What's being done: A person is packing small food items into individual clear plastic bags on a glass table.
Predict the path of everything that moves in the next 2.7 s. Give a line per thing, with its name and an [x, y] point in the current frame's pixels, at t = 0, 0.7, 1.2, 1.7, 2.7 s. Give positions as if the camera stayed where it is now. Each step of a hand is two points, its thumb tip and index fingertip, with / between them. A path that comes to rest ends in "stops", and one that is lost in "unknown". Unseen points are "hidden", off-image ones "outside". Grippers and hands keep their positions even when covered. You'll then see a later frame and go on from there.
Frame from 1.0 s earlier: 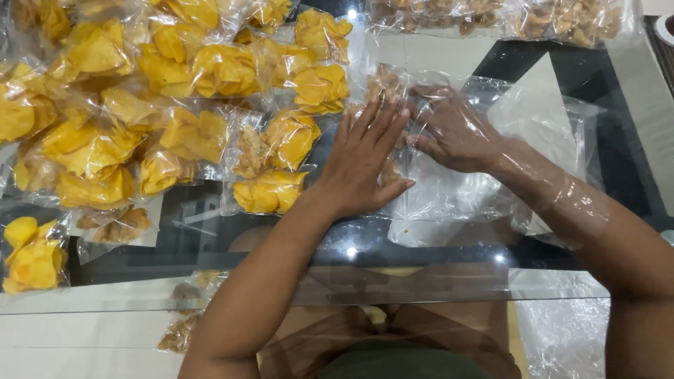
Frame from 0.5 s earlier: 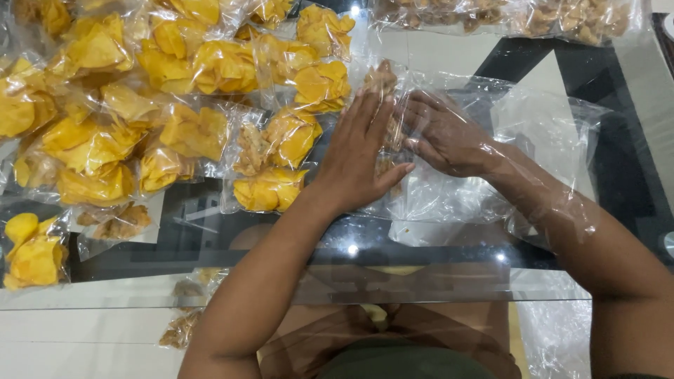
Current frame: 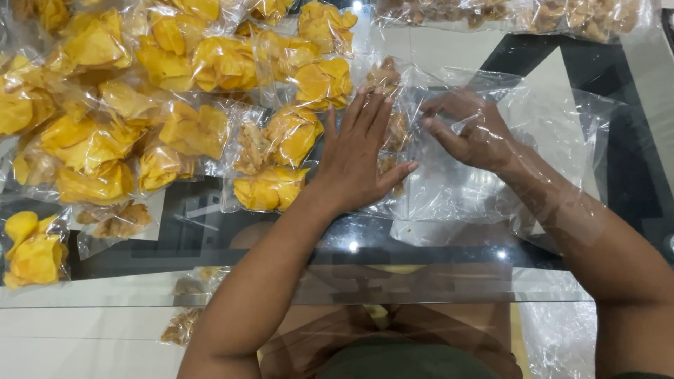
left hand: [417, 167]/[389, 104] [419, 169]/[391, 111] [422, 159]/[392, 100] [427, 163]/[397, 101] [160, 197]/[6, 217]
right hand: [421, 125]/[418, 112] [444, 135]/[427, 96] [623, 84]/[614, 87] [652, 108]/outside [425, 173]/[428, 134]

